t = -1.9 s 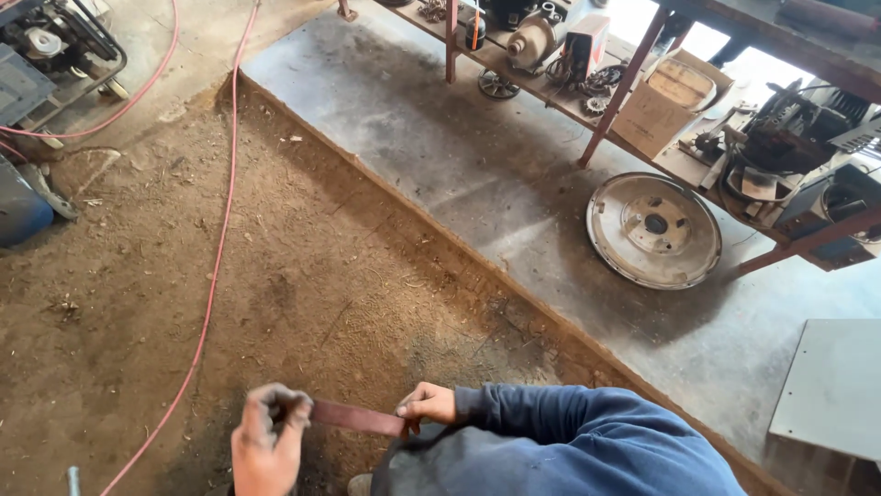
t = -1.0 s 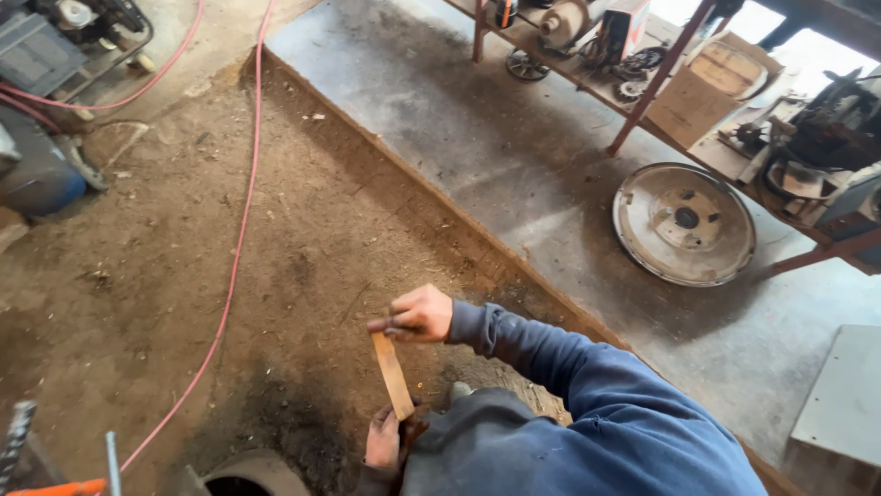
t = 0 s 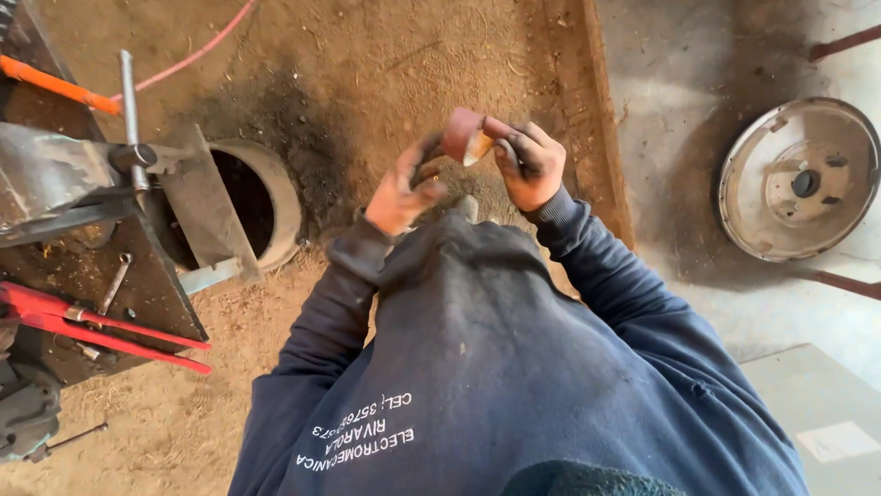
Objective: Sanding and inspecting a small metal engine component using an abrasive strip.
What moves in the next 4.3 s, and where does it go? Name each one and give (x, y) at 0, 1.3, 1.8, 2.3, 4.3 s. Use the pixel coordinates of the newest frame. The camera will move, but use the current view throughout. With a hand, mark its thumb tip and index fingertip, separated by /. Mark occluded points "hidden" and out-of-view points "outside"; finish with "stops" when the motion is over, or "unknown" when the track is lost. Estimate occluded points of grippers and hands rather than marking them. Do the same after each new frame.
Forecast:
reddish abrasive strip: (464, 134) (450, 179) (465, 183) (459, 188) (423, 134)
left hand: (438, 180)/(437, 130) (448, 205)/(446, 195) (450, 213)/(452, 206) (447, 214)/(447, 208) (417, 128)/(417, 118)
right hand: (497, 142)/(492, 123) (468, 150)/(453, 135) (469, 137)/(457, 128) (474, 143)/(470, 134) (462, 212)/(471, 208)

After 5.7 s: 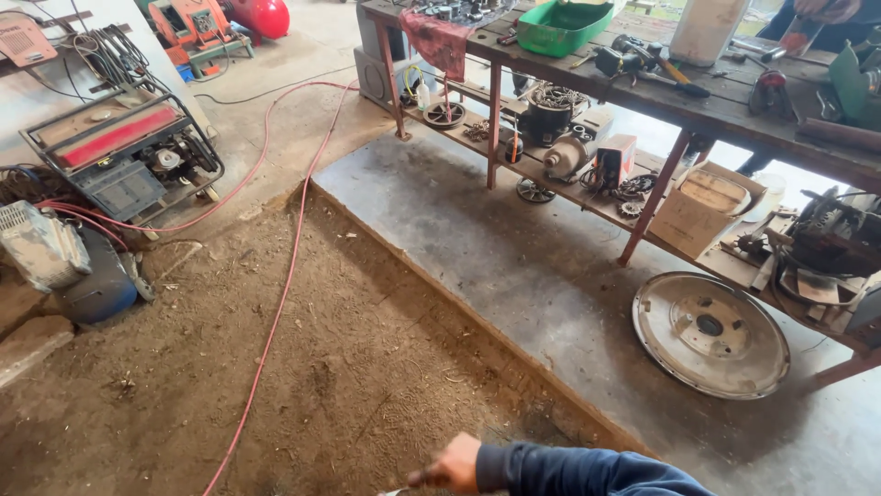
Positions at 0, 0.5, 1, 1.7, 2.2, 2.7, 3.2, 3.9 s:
reddish abrasive strip: (396, 490) (382, 495) (382, 478) outside outside outside (401, 483) outside
right hand: (432, 475)/(412, 480) outside/(390, 483) (404, 485)/(407, 483) (418, 477)/outside outside outside (411, 475)/(389, 451) (415, 466)/(401, 456)

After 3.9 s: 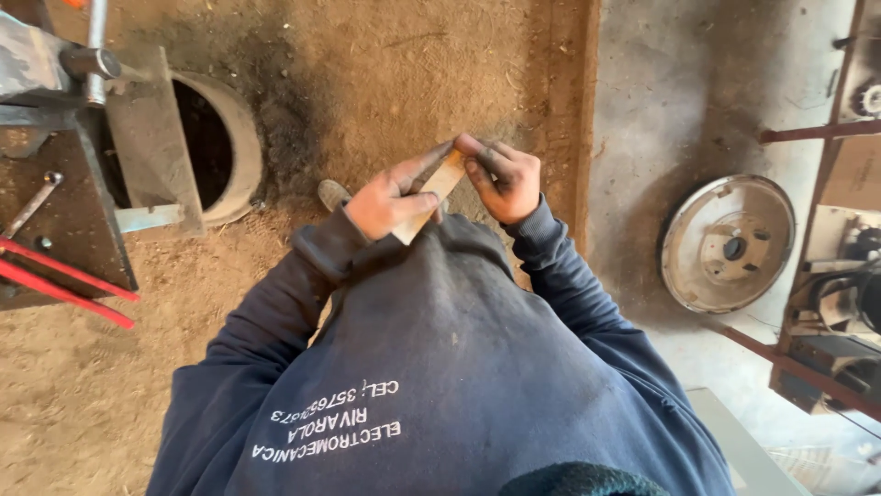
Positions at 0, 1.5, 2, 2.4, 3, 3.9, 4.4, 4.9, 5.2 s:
reddish abrasive strip: (439, 185) (445, 110) (445, 155) (435, 187) (420, 176) (449, 175) (442, 187) (436, 197) (452, 207)
left hand: (435, 205)/(452, 151) (441, 164)/(404, 70) (431, 141)/(452, 129) (427, 154)/(443, 144) (418, 179)/(427, 174) (455, 170)/(450, 166) unknown
right hand: (470, 162)/(465, 139) (473, 158)/(465, 160) (454, 165)/(451, 154) (442, 187)/(432, 167) (451, 194)/(427, 180) (480, 209)/(465, 183) (489, 221)/(471, 204) (455, 219)/(444, 207) (470, 226)/(452, 214)

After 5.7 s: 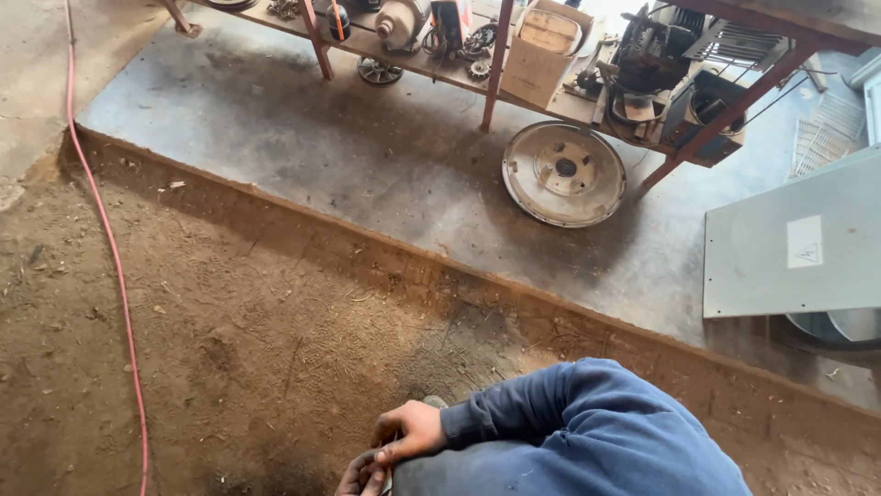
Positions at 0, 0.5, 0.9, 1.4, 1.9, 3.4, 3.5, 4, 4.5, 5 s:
reddish abrasive strip: (377, 466) (377, 471) (366, 463) (360, 474) (341, 468) outside outside outside outside outside
left hand: (379, 468)/(377, 451) (368, 467)/(373, 451) (361, 472)/(353, 463) (353, 476)/(350, 465) (340, 471)/(333, 461) outside outside outside outside outside
right hand: (384, 459)/(381, 448) (379, 474)/(374, 457) (370, 480)/(356, 462) (370, 478)/(355, 464) (360, 471)/(346, 448) outside outside outside outside outside

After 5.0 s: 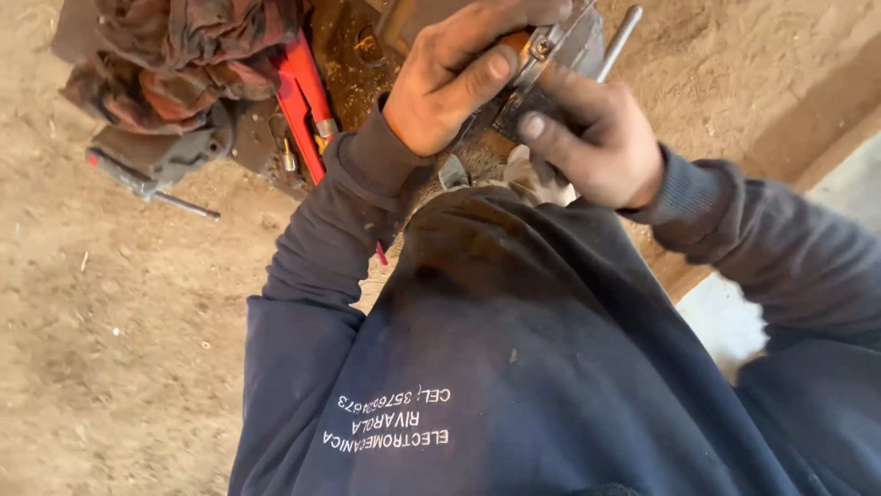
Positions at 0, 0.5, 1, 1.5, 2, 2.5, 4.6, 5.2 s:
reddish abrasive strip: (548, 74) (540, 94) (525, 120) (528, 115) (523, 126) (523, 114) (560, 78) (546, 123)
left hand: (506, 58)/(544, 18) (506, 65)/(535, 29) (507, 82)/(530, 58) (492, 90)/(514, 79) (489, 98)/(512, 80) (495, 86)/(522, 55) (506, 92)/(544, 33) (513, 115)/(539, 50)
right hand: (530, 124)/(517, 76) (531, 147)/(530, 85) (526, 172)/(517, 98) (576, 221)/(511, 116) (563, 205)/(511, 112) (562, 206)/(509, 101) (624, 138)/(525, 105) (555, 194)/(536, 106)

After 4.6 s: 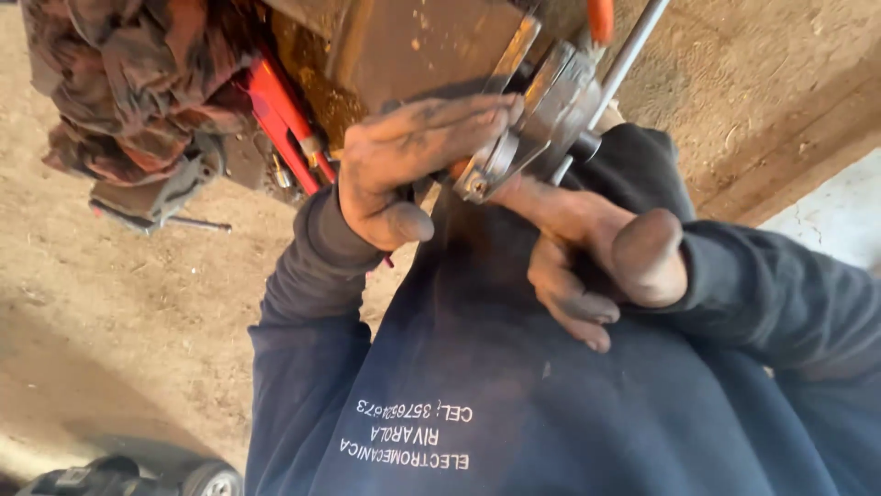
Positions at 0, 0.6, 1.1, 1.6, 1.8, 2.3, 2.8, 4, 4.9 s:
reddish abrasive strip: (507, 187) (508, 205) (490, 191) (503, 192) (484, 183) (487, 179) (496, 175) (518, 176) (517, 180)
left hand: (426, 238)/(490, 123) (446, 242)/(488, 138) (447, 223)/(471, 124) (442, 220)/(467, 122) (442, 225)/(468, 129) (437, 214)/(465, 121) (442, 208)/(473, 121) (471, 209)/(486, 103) (461, 226)/(492, 123)
right hand: (560, 309)/(479, 193) (517, 288)/(496, 188) (529, 326)/(475, 166) (558, 358)/(485, 189) (499, 296)/(470, 166) (502, 248)/(490, 168) (503, 252)/(483, 169) (515, 274)/(508, 163) (514, 205)/(494, 157)

